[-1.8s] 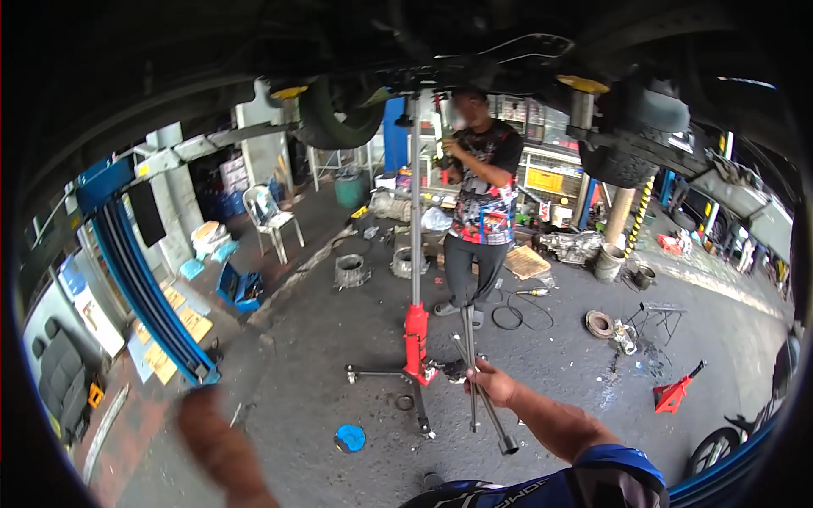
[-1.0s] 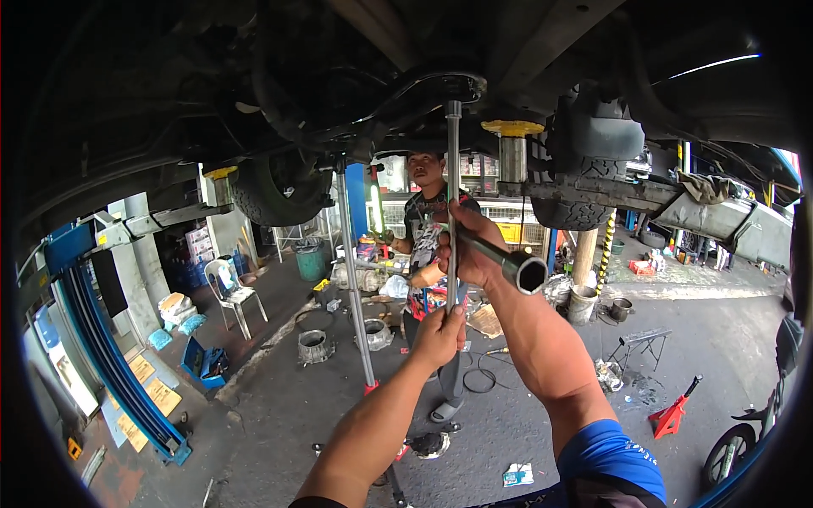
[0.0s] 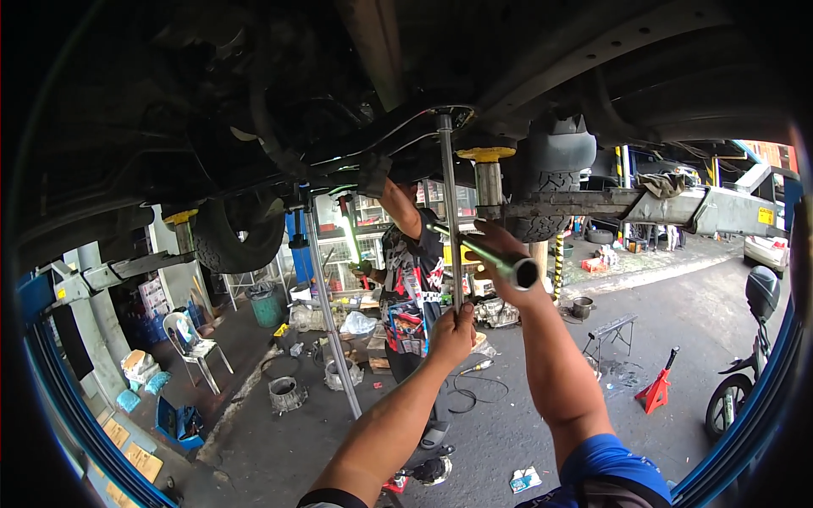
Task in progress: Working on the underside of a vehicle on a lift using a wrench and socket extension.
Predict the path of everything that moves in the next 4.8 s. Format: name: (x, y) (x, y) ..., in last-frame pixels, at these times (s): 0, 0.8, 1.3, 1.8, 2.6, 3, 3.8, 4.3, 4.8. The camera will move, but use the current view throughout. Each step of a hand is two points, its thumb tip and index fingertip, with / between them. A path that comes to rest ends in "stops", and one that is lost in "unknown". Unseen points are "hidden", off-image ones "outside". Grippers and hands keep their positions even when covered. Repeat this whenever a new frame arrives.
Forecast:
steel four-way cross wrench: (455, 236) (437, 234) (438, 237) (439, 237) (426, 238) (431, 234) (426, 234) (422, 232) (428, 232)
thin black hanging cable: hidden hidden hidden hidden (476, 190) (476, 190) (476, 190) (476, 190) (494, 182)
left hand: (469, 303)/(470, 324) (454, 295)/(452, 315) (453, 290)/(441, 303) (459, 285)/(450, 299) (441, 275)/(432, 289) (452, 274)/(444, 284) (443, 263)/(433, 272) (442, 256)/(435, 266) (448, 254)/(441, 262)
right hand: (478, 254)/(476, 225) (467, 234)/(477, 228) (464, 253)/(456, 248) (484, 233)/(478, 241) (496, 249)/(500, 237) (481, 236)/(462, 254) (501, 245)/(488, 241) (460, 242)/(450, 262) (455, 232)/(455, 203)

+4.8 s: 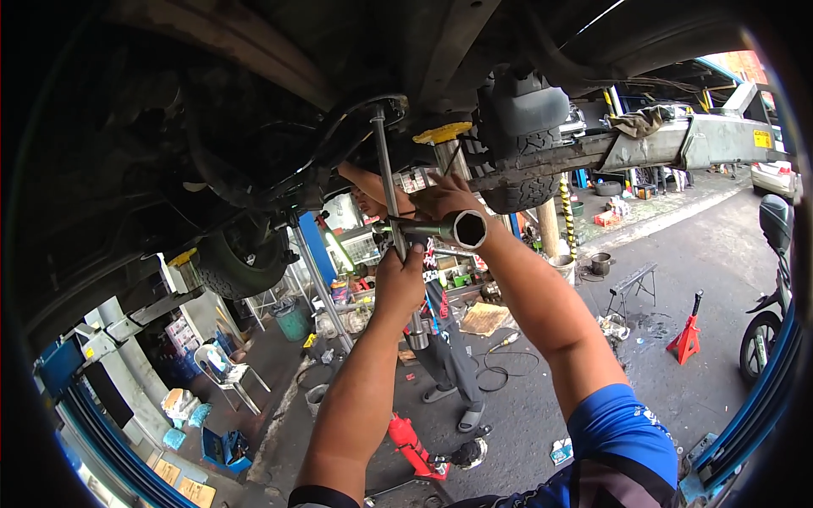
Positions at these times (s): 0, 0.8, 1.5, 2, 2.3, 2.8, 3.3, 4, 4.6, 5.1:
steel four-way cross wrench: (396, 226) (418, 230) (423, 252) (421, 244) (416, 230) (421, 220) (406, 224) (407, 224) (401, 225) (380, 232)
thin black hanging cable: (450, 163) (543, 133) (530, 123) hidden hidden hidden hidden hidden hidden hidden
left hand: (419, 244)/(416, 252) (428, 249)/(424, 260) (437, 273)/(432, 281) (443, 260)/(437, 269) (442, 245)/(436, 257) (447, 232)/(445, 239) (424, 234)/(423, 244) (425, 224)/(425, 230) (428, 277)/(430, 286) (407, 262)/(414, 269)
right hand: (427, 220)/(420, 191) (534, 123)/(531, 126) (525, 139)/(524, 131) (459, 257)/(460, 242) (440, 248)/(447, 230) (479, 208)/(478, 207) (453, 236)/(466, 204) (438, 220)/(433, 245) (444, 210)/(431, 218) (421, 246)/(437, 213)

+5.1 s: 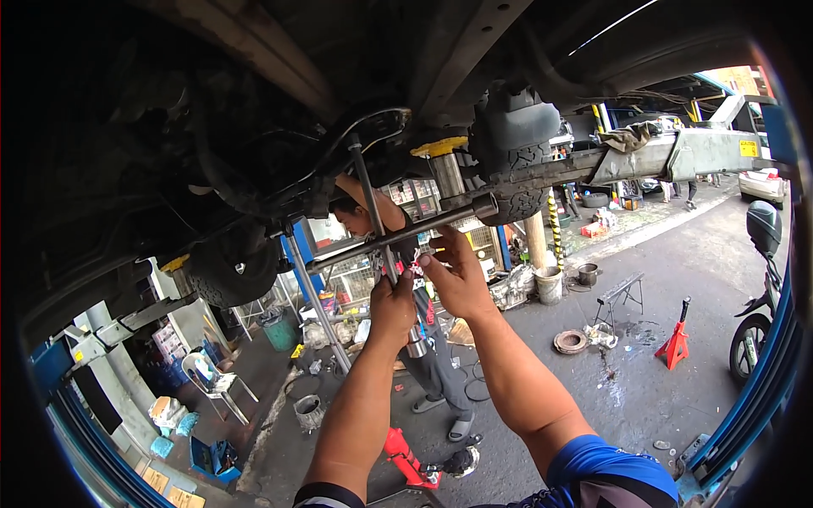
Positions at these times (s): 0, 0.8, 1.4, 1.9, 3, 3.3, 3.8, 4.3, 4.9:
steel four-way cross wrench: (382, 241) (417, 244) (418, 248) (450, 227) (469, 217) (446, 243) (437, 243) (433, 240) (427, 239)
left hand: (407, 271)/(413, 278) (425, 286)/(431, 290) (444, 307)/(451, 317) (476, 290)/(477, 298) (491, 289)/(490, 291) (467, 302)/(470, 308) (464, 299)/(465, 312) (459, 297)/(465, 309) (456, 293)/(459, 299)
right hand: (423, 256)/(439, 224) (410, 240)/(408, 204) (406, 239)/(410, 211) (433, 200)/(434, 193) (456, 222)/(450, 194) (425, 237)/(430, 192) (413, 231)/(426, 184) (412, 239)/(427, 188) (403, 234)/(415, 188)

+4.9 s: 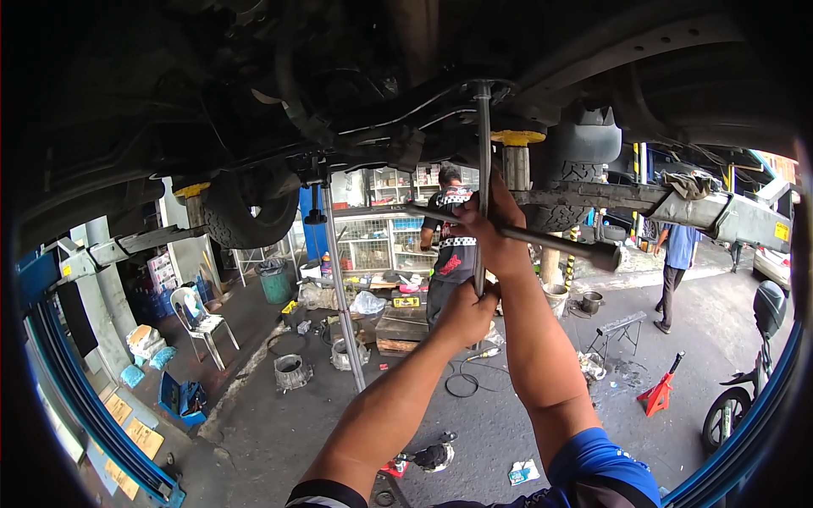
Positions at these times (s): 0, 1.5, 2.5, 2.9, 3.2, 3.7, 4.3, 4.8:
steel four-way cross wrench: (484, 225) (518, 415) (481, 478) (465, 479) (461, 447) (500, 319) (484, 222) (483, 215)
left hand: (497, 287)/(496, 294) (425, 482)/(414, 476) (440, 502)/(425, 498) (424, 505)/(412, 500) (421, 503)/(411, 495) (496, 411)/(494, 407) (492, 299)/(495, 318) (492, 285)/(496, 310)
right hand: (467, 212)/(486, 169) (511, 415)/(511, 419) (475, 478)/(477, 478) (459, 480)/(462, 479) (458, 444)/(459, 444) (496, 312)/(492, 318) (481, 212)/(479, 218) (479, 214)/(486, 208)

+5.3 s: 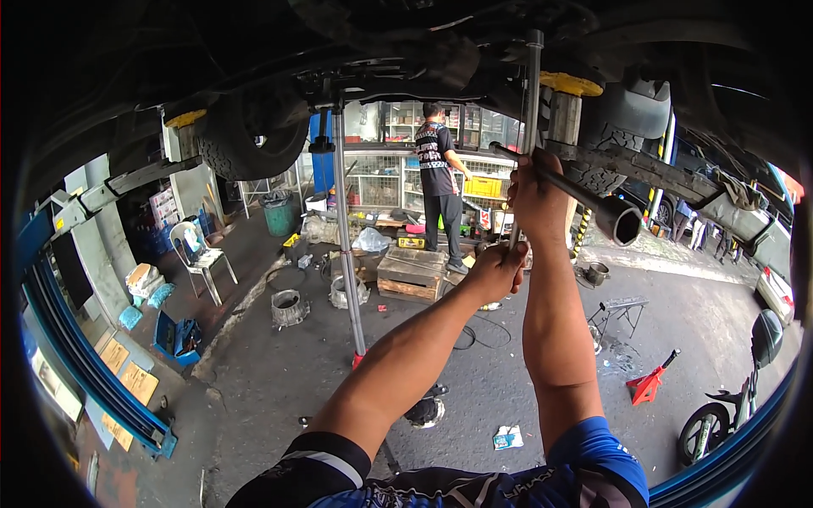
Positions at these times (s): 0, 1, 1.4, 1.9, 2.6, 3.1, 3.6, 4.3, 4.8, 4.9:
left hand: (524, 240)/(520, 269) (520, 244)/(517, 270) (517, 237)/(514, 260) (519, 234)/(506, 249) (516, 219)/(499, 235) (517, 213)/(504, 225) (523, 210)/(509, 225) (526, 200)/(510, 209) stops
right hand: (523, 160)/(526, 155) (520, 161)/(520, 162) (531, 149)/(512, 148) (531, 174)/(542, 154) (561, 166)/(551, 166) (545, 166)/(526, 176) (580, 164)/(556, 163) (573, 162)/(546, 176) (595, 165)/(571, 168) (583, 167)/(554, 180)

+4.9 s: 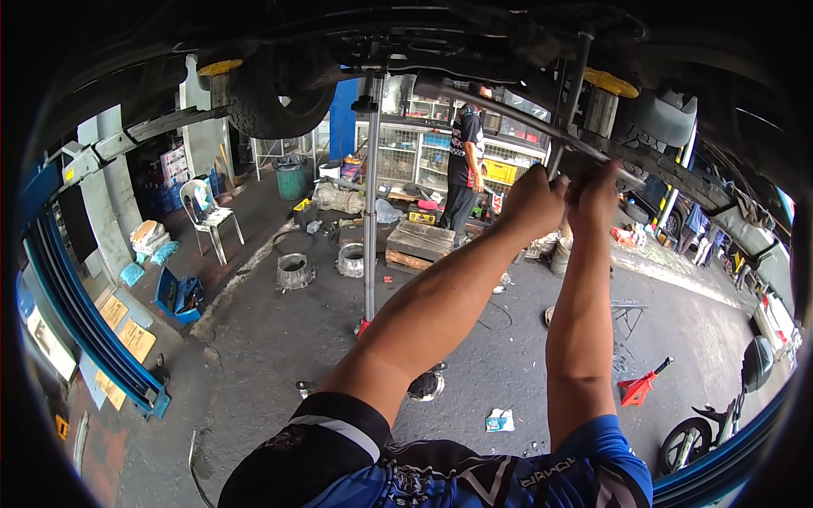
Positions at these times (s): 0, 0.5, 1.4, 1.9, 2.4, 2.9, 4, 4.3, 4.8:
steel four-way cross wrench: (561, 136) (563, 140) (551, 138) (552, 138) (549, 138) (549, 136) (575, 157) (572, 149) (556, 142)
left hand: (563, 178)/(545, 186) (564, 176)/(547, 181) (561, 163)/(539, 166) (544, 183)/(541, 202) (543, 191)/(535, 210) (546, 186)/(533, 202) (567, 199)/(562, 223) (572, 197)/(563, 221) (565, 184)/(553, 197)
right hand: (613, 160)/(585, 168) (622, 159)/(598, 162) (593, 169)/(571, 178) (612, 155)/(596, 152) (574, 168)/(566, 168) (611, 160)/(578, 164) (608, 175)/(612, 170) (579, 159)/(594, 151) (595, 181)/(585, 179)

